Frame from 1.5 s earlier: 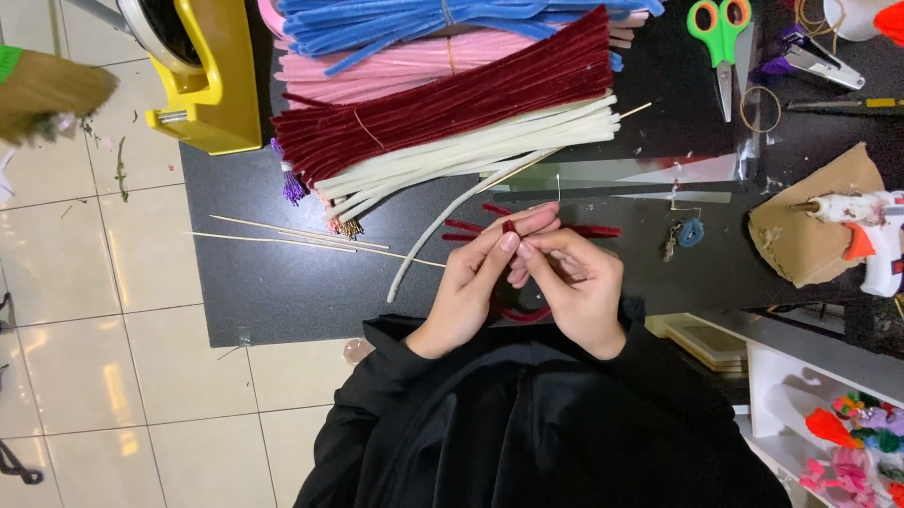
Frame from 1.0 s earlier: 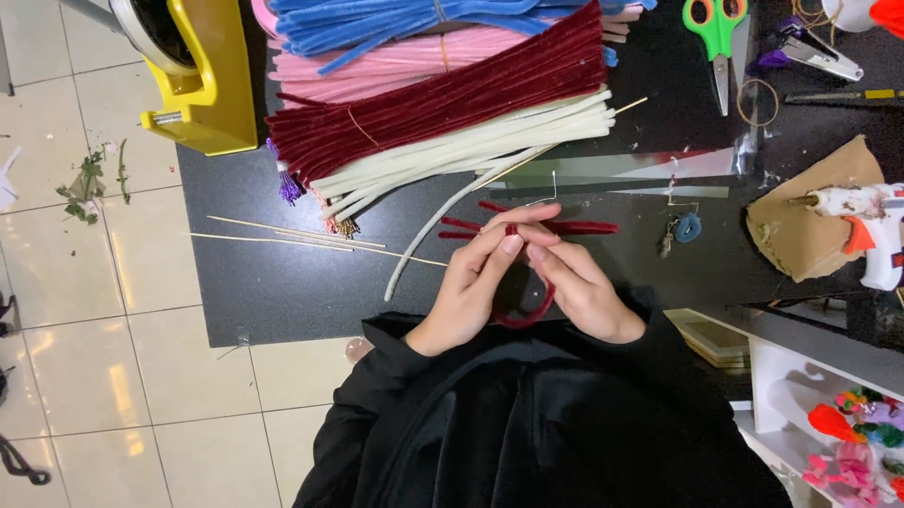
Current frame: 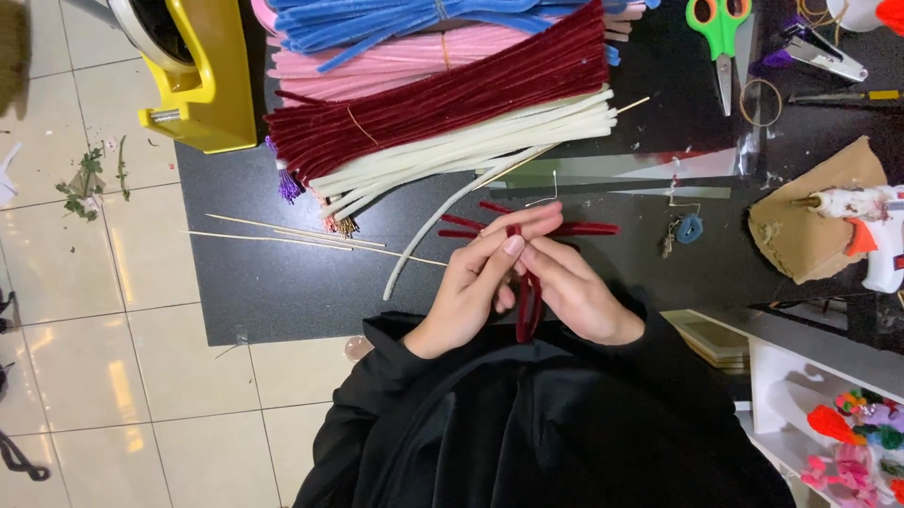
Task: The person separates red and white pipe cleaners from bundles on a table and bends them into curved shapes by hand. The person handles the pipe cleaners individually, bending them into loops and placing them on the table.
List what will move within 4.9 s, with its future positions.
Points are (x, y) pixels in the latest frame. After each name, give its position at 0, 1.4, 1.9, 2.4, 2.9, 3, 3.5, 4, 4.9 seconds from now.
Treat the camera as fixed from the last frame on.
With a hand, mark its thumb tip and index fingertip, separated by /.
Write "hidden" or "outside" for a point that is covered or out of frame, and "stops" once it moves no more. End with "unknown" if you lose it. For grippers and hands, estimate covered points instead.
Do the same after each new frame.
dark red pipe cleaner: (528, 299) (498, 260) (472, 251) (474, 253) (526, 217) (517, 222) stops
white pipe cleaner: hidden hidden hidden hidden hidden hidden (545, 150) (493, 275) (530, 299)
left hand: (516, 239)/(553, 219) (487, 223)/(533, 230) (389, 198)/(431, 216) (403, 208)/(421, 226) (505, 241)/(521, 226) (502, 234)/(520, 217) (448, 204)/(433, 170) (387, 218)/(387, 215) (518, 216)/(549, 188)
right hand: (519, 259)/(489, 268) (499, 261)/(494, 284) (524, 282)/(523, 306) (495, 264)/(506, 275) (546, 220)/(549, 192) (566, 160)/(563, 135) (643, 156)/(633, 162) (616, 318)/(598, 317) (520, 232)/(531, 225)

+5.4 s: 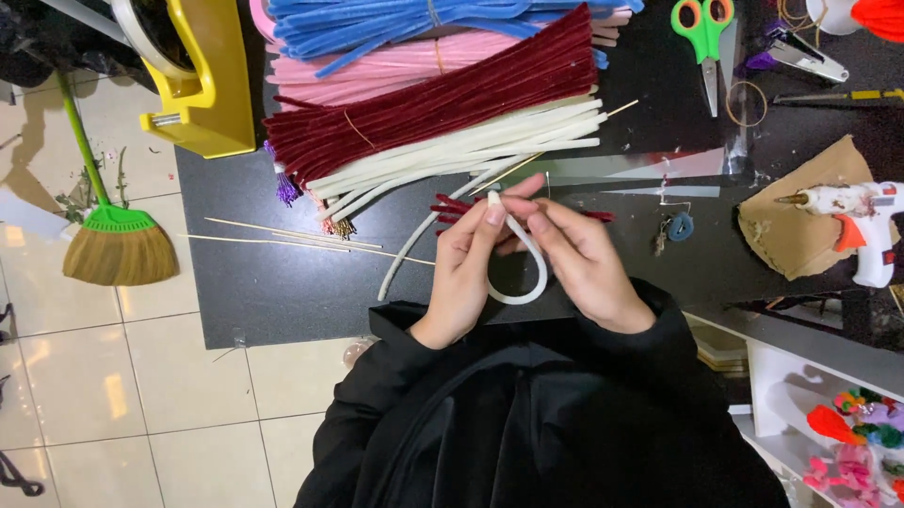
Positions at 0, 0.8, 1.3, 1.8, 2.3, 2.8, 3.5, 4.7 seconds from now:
white pipe cleaner: (528, 294) (508, 246) (458, 232) (477, 246) (703, 97) (678, 102) stops
white pipe cleaner: (428, 222) (428, 222) (428, 222) (428, 222) (445, 199) (290, 242) (522, 258) (532, 303)
left hand: (497, 206)/(537, 201) (486, 211)/(524, 209) (401, 202)/(429, 178) (446, 221)/(464, 199) (407, 242)/(409, 224) (293, 229)/(250, 233) (460, 224)/(438, 200) (522, 254)/(524, 224)
right hand: (522, 214)/(498, 213) (522, 244)/(517, 276) (581, 256)/(568, 286) (506, 264)/(496, 277) (720, 139)/(700, 137) (547, 214)/(544, 180) (591, 209)/(619, 181) (521, 257)/(525, 254)

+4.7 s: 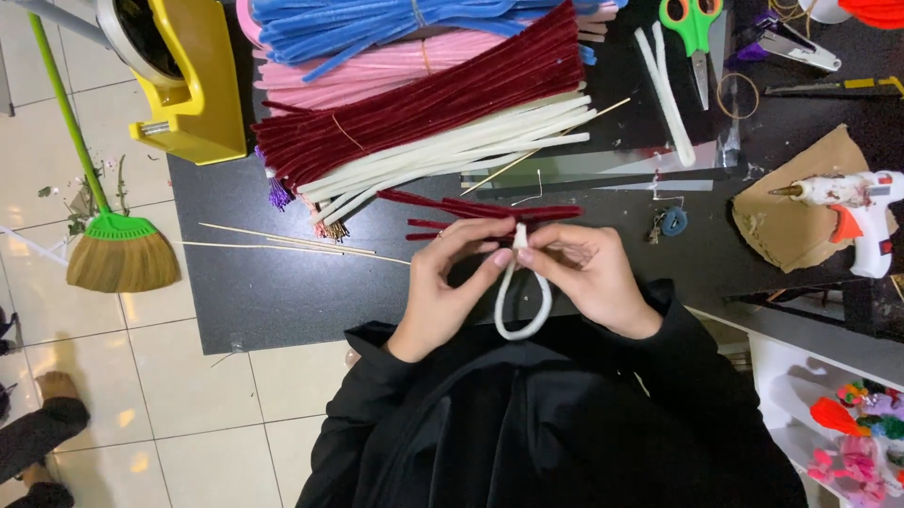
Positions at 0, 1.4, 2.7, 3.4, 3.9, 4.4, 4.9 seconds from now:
white pipe cleaner: (523, 303) (512, 308) (434, 248) (458, 230) (483, 237) (568, 178) (669, 108)
left hand: (512, 254)/(513, 224) (507, 236)/(509, 219) (347, 201)/(353, 191) (413, 193)/(427, 182) (427, 194)/(442, 184) (363, 205)/(364, 188) (410, 208)/(391, 163)
right hand: (513, 257)/(516, 255) (505, 255)/(509, 244) (538, 257)/(537, 293) (491, 255)/(489, 262) (534, 257)/(525, 263) (597, 100)/(599, 71) (545, 140)/(552, 132)

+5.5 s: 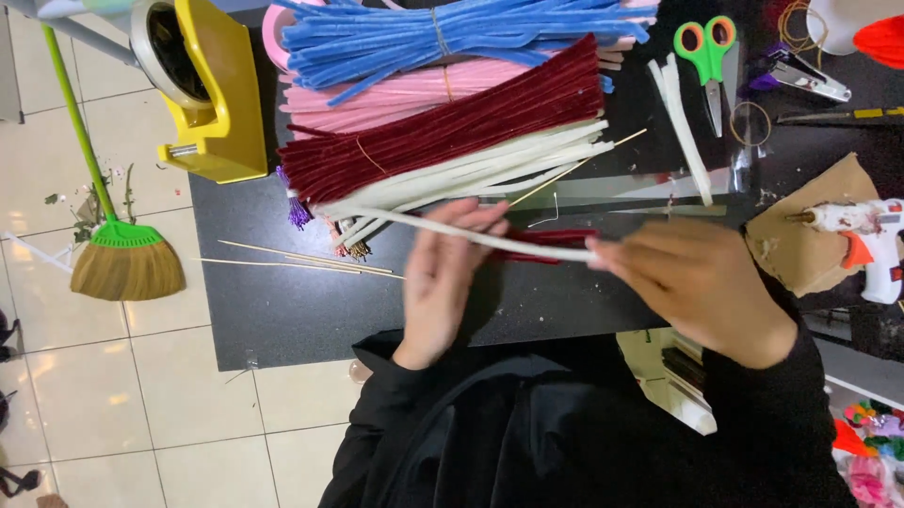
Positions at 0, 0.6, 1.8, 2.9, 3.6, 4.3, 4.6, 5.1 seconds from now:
white pipe cleaner: (473, 236) (544, 320) (514, 269) (682, 105) (666, 137) stops
white pipe cleaner: hidden hidden hidden hidden hidden (569, 293) (551, 306) (531, 315)
left hand: (459, 235)/(478, 205) (494, 233)/(533, 219) (476, 233)/(512, 232) (394, 240)/(380, 225) (465, 256)/(477, 245) (438, 229)/(467, 229) (492, 236)/(522, 216) (516, 238)/(538, 213)
right hand: (600, 269)/(587, 260) (556, 254)/(565, 234) (523, 263)/(518, 298) (698, 142)/(709, 119) (551, 154)/(547, 158) (660, 314)/(667, 301) (593, 248)/(597, 247) (526, 259)/(526, 253)

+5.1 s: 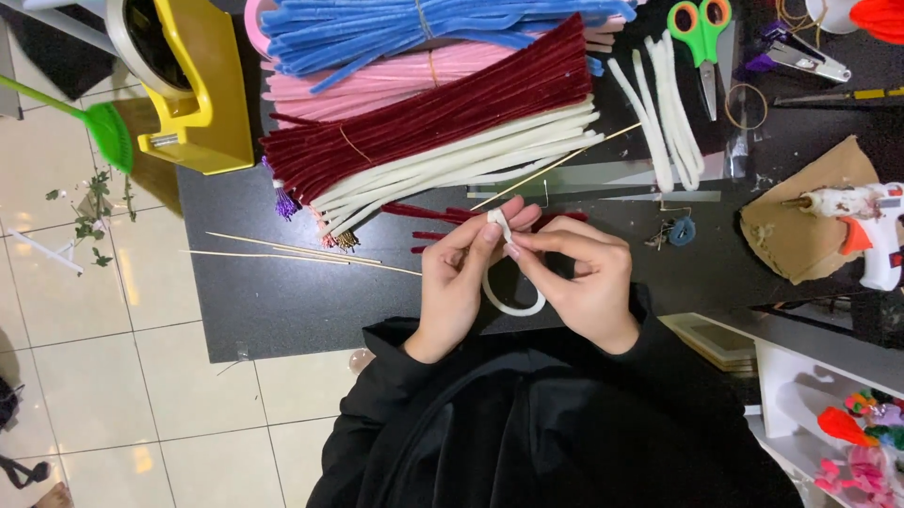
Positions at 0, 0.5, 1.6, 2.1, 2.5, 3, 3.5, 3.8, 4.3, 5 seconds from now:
white pipe cleaner: (514, 303) (526, 270) (463, 237) (614, 130) (656, 128) stops
white pipe cleaner: hidden hidden hidden hidden hidden (394, 188) (546, 283) (511, 304) (507, 303) (521, 280)
left hand: (499, 225)/(522, 199) (497, 217)/(528, 212) (389, 220)/(411, 203) (384, 216)/(378, 168) (353, 247)/(344, 250) (443, 243)/(425, 185) (431, 230)/(468, 217) (490, 230)/(520, 201) (497, 229)/(530, 221) (495, 244)/(528, 260)
right hand: (511, 247)/(510, 240) (531, 221)/(489, 223) (529, 260)/(534, 218) (626, 202)/(611, 197) (523, 162)/(517, 149) (542, 216)/(529, 205) (624, 248)/(621, 254) (506, 252)/(515, 240) (500, 267)/(507, 251) (520, 243)/(489, 279)

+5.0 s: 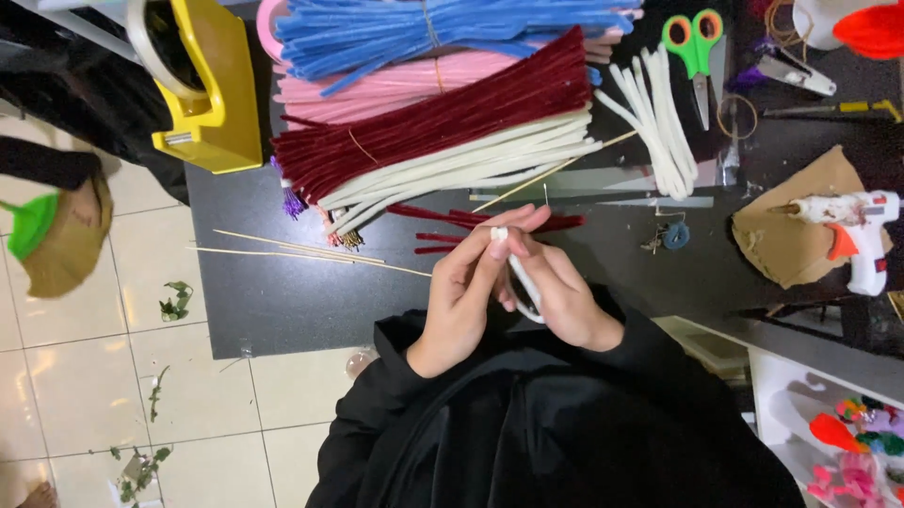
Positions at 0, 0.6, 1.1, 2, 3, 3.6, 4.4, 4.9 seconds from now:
white pipe cleaner: (682, 122) (682, 122) (682, 122) (682, 122) (682, 122) (682, 122) (682, 122) (734, 70)
white pipe cleaner: (648, 126) (648, 126) (648, 126) (648, 126) (648, 126) (656, 129) (480, 228) (488, 230)
white pipe cleaner: (651, 135) (651, 135) (651, 135) (651, 135) (489, 210) (486, 237) (476, 228) (485, 229)
white pipe cleaner: (523, 277) (519, 269) (470, 239) (478, 220) (484, 215) (480, 238) (473, 230) (482, 230)
left hand: (499, 240)/(531, 255) (517, 229)/(540, 210) (421, 204)/(453, 216) (497, 225)/(517, 211) (484, 210)/(498, 177) (466, 210)/(476, 196) (462, 214)/(486, 197) (461, 208)/(471, 203)
right hand: (521, 242)/(491, 277) (517, 238)/(516, 285) (516, 251)/(534, 288) (510, 245)/(518, 276) (517, 238)/(517, 238) (659, 172)/(678, 176) (510, 260)/(502, 242) (727, 148)/(727, 150)

